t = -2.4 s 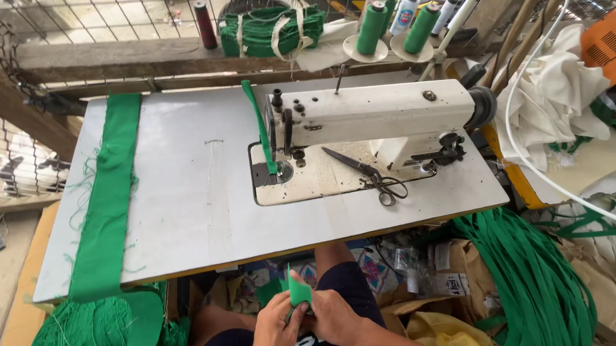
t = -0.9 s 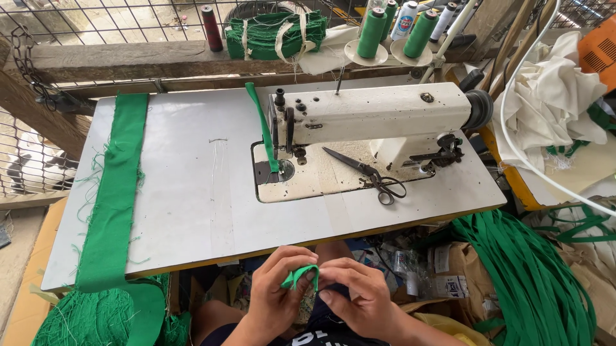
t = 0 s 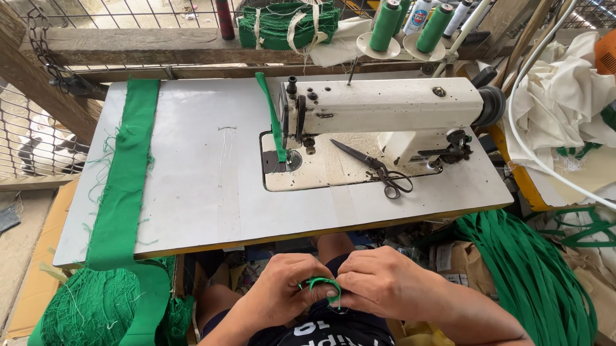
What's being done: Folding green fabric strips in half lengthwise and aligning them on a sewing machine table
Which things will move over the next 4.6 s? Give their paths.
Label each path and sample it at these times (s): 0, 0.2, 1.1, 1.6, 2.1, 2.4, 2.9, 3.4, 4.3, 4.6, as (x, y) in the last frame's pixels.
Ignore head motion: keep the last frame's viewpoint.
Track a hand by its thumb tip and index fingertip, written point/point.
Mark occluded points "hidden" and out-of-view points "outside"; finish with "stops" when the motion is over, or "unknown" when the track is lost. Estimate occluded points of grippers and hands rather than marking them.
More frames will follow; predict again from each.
green fabric strip: (323, 286) (320, 264) (328, 247) (336, 235) (325, 222) (322, 199) (313, 236) (306, 205) (271, 273) (270, 263)
left hand: (337, 289)/(332, 284) (333, 253)/(327, 255) (323, 251)/(325, 233) (325, 232)/(328, 221) (306, 202)/(313, 198) (314, 201)/(318, 200) (307, 205)/(316, 202) (299, 227)/(308, 201) (274, 231)/(273, 229) (260, 220)/(259, 220)
right hand: (330, 300)/(343, 286) (328, 261)/(334, 258) (342, 235)/(347, 244) (348, 225)/(346, 230) (341, 199)/(343, 205) (330, 197)/(334, 206) (322, 201)/(326, 210) (309, 207)/(311, 205) (280, 239)/(288, 216) (272, 238)/(274, 235)

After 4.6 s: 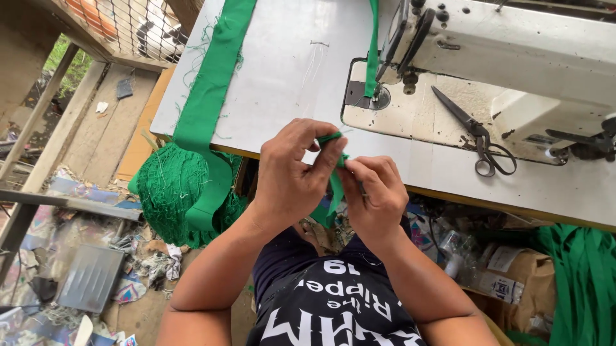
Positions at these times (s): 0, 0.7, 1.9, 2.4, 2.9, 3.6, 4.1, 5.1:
green fabric strip: (334, 187) (341, 198) (334, 174) (323, 159) (338, 162) (356, 159) (353, 158) (359, 156)
left hand: (340, 139)/(339, 138) (336, 155)/(339, 154) (336, 133)/(336, 135) (312, 110)/(320, 115) (344, 117)/(350, 121) (368, 115)/(370, 115) (368, 112)/(362, 112) (370, 108)/(369, 99)
right hand: (343, 164)/(345, 162) (349, 190)/(348, 179) (338, 183)/(343, 175) (328, 160)/(333, 153) (339, 160)/(340, 152) (368, 145)/(366, 142) (361, 139)/(362, 137) (370, 130)/(364, 127)

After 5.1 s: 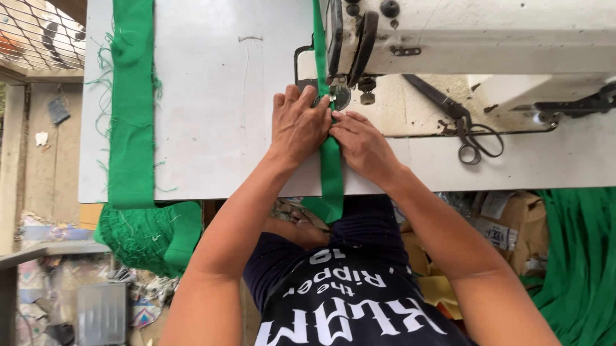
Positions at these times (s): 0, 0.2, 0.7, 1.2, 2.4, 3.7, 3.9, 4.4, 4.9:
green fabric strip: (331, 168) (331, 168) (330, 170) (328, 164) (335, 192) (330, 151) (333, 157) (334, 187) (339, 197)
left hand: (330, 110)/(328, 97) (328, 104)/(327, 91) (328, 105)/(326, 89) (324, 103)/(324, 89) (326, 99)/(329, 89) (310, 221)/(310, 205) (316, 234)/(317, 217) (330, 267)/(333, 266) (339, 270)/(337, 270)
right hand: (337, 135)/(329, 132) (335, 131)/(328, 126) (336, 131)/(326, 125) (341, 212)/(347, 200) (333, 263)/(322, 257) (316, 212)/(323, 210) (324, 222)/(326, 213) (331, 259)/(340, 259) (343, 257)/(345, 254)

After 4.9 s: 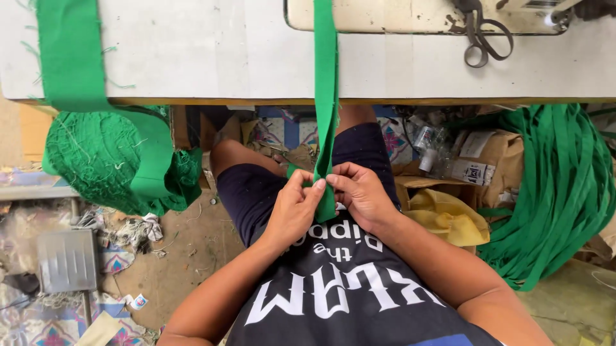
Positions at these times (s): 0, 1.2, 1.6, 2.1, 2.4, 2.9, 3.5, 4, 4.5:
green fabric strip: (326, 106) (327, 106) (326, 103) (326, 101) (326, 99) (325, 100) (324, 99) (323, 100) (330, 91)
left hand: (325, 183)/(323, 185) (317, 173)/(317, 185) (320, 178)/(315, 183) (322, 178)/(320, 183) (321, 177)/(316, 188) (319, 178)/(321, 182) (324, 183)/(325, 179) (323, 187)/(323, 179) (319, 132)/(326, 130)
right hand: (329, 175)/(330, 174) (336, 174)/(339, 183) (334, 174)/(338, 182) (330, 178)/(333, 181) (335, 177)/(336, 183) (328, 178)/(331, 185) (329, 182)/(329, 188) (340, 171)/(325, 164) (330, 169)/(328, 170)

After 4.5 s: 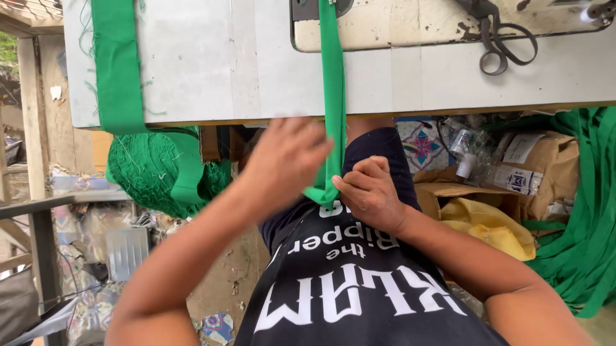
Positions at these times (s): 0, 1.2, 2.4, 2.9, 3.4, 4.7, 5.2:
green fabric strip: (335, 106) (338, 118) (336, 95) (338, 97) (337, 96) (331, 98) (340, 94)
left hand: (321, 147)/(328, 145) (335, 108)/(332, 117) (325, 47)/(329, 48) (329, 55)/(324, 59) (333, 67)/(333, 65) (344, 76)/(334, 44) (333, 73)/(347, 66)
right hand: (336, 181)/(335, 182) (345, 181)/(348, 180) (342, 180)/(347, 179) (346, 178)/(356, 183) (348, 182)/(357, 185) (335, 182)/(331, 180) (345, 184)/(344, 180)

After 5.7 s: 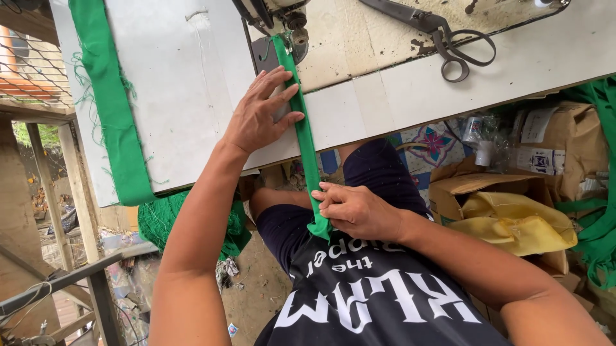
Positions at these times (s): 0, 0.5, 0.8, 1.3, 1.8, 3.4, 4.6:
green fabric strip: (305, 139) (302, 137) (297, 126) (297, 127) (302, 125) (301, 133) hidden
left hand: (304, 114)/(298, 88) (304, 124)/(301, 101) (297, 101)/(295, 80) (294, 98)/(292, 99) (291, 132)/(308, 116) unknown
right hand: (325, 217)/(321, 216) (321, 214)/(318, 215) (312, 191)/(308, 190) (315, 184)/(307, 187) (315, 188)/(314, 190) (305, 124)/(308, 125) unknown

